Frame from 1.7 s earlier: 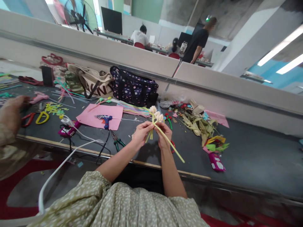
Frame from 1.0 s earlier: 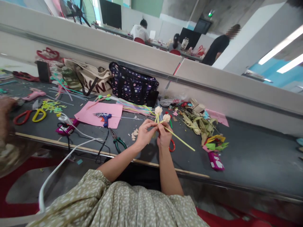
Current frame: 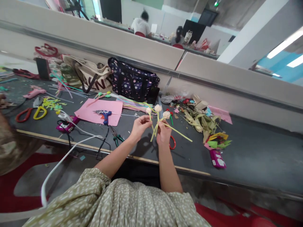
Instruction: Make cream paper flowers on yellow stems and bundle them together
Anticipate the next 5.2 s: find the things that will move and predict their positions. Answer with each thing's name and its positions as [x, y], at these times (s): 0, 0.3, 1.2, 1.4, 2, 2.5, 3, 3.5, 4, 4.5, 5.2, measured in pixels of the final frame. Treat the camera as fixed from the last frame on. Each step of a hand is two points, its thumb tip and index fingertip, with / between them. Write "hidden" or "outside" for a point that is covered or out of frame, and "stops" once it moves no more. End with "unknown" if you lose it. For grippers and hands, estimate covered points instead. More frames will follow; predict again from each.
left hand: [153, 123]/[152, 118] [155, 127]/[156, 122] [157, 126]/[156, 125] [155, 126]/[155, 125] [156, 128]/[156, 126] [158, 128]/[157, 127] [158, 128]/[155, 126] [156, 128]/[154, 127] [156, 129]/[155, 129] [157, 129]/[156, 128] [157, 126]/[155, 125]

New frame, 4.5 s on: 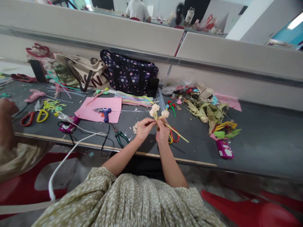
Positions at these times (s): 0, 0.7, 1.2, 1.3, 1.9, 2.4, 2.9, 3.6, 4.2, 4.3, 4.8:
bunch of cream paper flowers on yellow stems: [158, 116] [158, 113] [152, 106] [152, 107] [154, 110] [153, 110] [154, 111] [151, 109] stops
left hand: [157, 123]/[156, 122] [157, 120]/[155, 120] [150, 113]/[149, 112] [149, 113]/[148, 112] [150, 116]/[150, 116] [150, 117]/[149, 116] [150, 117]/[149, 117] [148, 115]/[148, 115] stops
right hand: [158, 120]/[159, 120] [157, 118]/[158, 118] [156, 125]/[156, 122] [159, 124]/[158, 123] [149, 114]/[151, 113] stops

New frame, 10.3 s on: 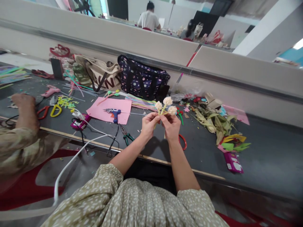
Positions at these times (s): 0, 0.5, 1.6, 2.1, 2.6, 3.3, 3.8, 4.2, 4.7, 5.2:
bunch of cream paper flowers on yellow stems: [165, 110] [165, 110] [165, 114] [165, 112] [164, 112] [164, 113] [166, 114] [167, 115] [168, 116] [165, 113]

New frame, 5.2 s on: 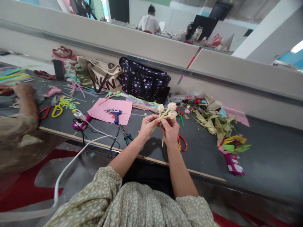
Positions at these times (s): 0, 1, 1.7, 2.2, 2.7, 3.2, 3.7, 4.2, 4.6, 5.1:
bunch of cream paper flowers on yellow stems: [167, 114] [166, 115] [165, 115] [165, 114] [164, 114] [165, 115] [166, 117] [157, 112] [155, 112] [157, 113]
left hand: [161, 119]/[160, 119] [162, 122]/[161, 122] [160, 121]/[160, 121] [161, 120]/[160, 120] [160, 120]/[159, 120] [160, 121]/[160, 121] [160, 121]/[159, 121] [155, 117]/[153, 117] [152, 116]/[150, 117] [155, 120]/[154, 120]
right hand: [163, 119]/[164, 120] [162, 121]/[163, 120] [161, 121]/[163, 118] [162, 119]/[164, 118] [161, 120]/[162, 120] [161, 121]/[162, 118] [161, 121]/[160, 117] [164, 120]/[167, 114] [168, 121]/[170, 118] [159, 116]/[161, 113]

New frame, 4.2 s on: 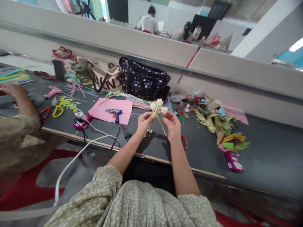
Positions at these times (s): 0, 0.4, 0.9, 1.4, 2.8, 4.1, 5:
right hand: [164, 118]/[167, 112] [169, 120]/[170, 117] [160, 114]/[161, 111] [164, 117]/[165, 116] [155, 125]/[154, 128] [157, 122]/[156, 124] [158, 122]/[157, 123]

